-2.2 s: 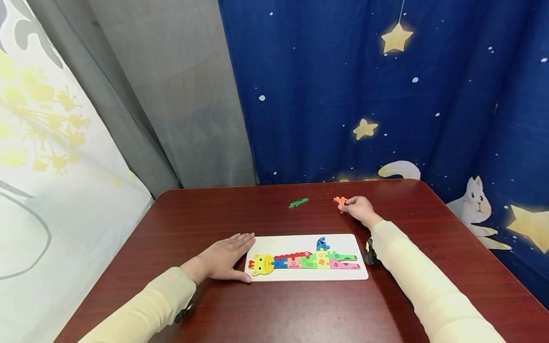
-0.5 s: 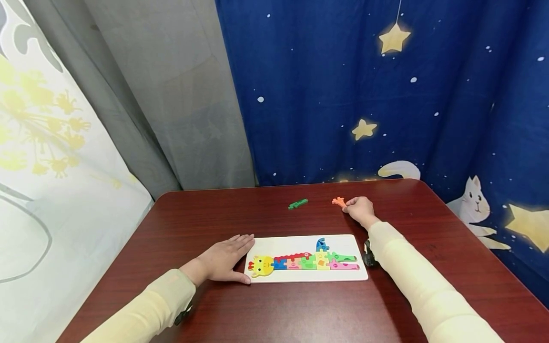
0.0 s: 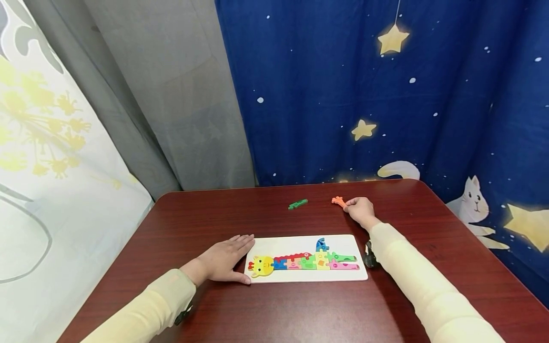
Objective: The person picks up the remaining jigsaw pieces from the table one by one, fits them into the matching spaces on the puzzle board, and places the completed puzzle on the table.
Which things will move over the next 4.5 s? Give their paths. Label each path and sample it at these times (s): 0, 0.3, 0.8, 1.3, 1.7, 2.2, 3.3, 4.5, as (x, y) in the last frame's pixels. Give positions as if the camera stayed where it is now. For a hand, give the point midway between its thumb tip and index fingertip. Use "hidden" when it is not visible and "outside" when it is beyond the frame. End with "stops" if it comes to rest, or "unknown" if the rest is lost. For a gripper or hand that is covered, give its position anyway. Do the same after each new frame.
orange jigsaw piece: (341, 202) (340, 202) (342, 201) (344, 201) (344, 202) (342, 206) (338, 223) (337, 237)
right hand: (341, 208) (341, 207) (343, 207) (346, 207) (346, 207) (345, 210) (341, 226) (341, 239)

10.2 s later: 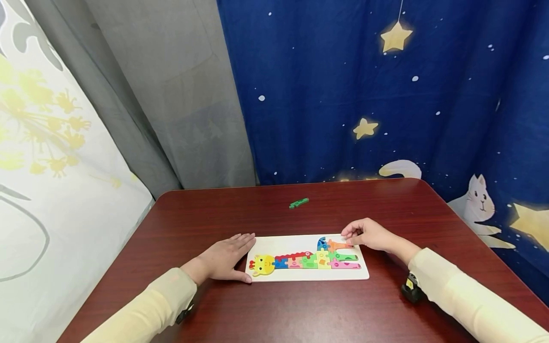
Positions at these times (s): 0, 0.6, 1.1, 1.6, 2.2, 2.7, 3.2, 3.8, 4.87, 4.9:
right hand: (340, 240) (334, 223) (323, 210) (311, 206) (306, 199) (302, 200) stops

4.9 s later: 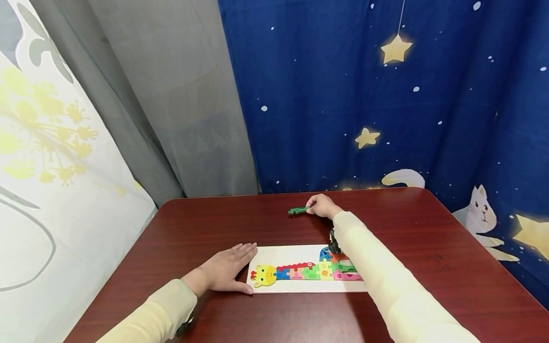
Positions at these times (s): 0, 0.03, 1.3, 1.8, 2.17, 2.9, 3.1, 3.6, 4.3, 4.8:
dark green jigsaw piece: (298, 211) (298, 211) (309, 204) (310, 206) (315, 209) (324, 218) (327, 221) (331, 230) (335, 237) (338, 242)
right hand: (303, 210) (303, 210) (315, 205) (316, 208) (321, 211) (331, 219) (333, 222) (338, 232) (342, 239) (344, 243)

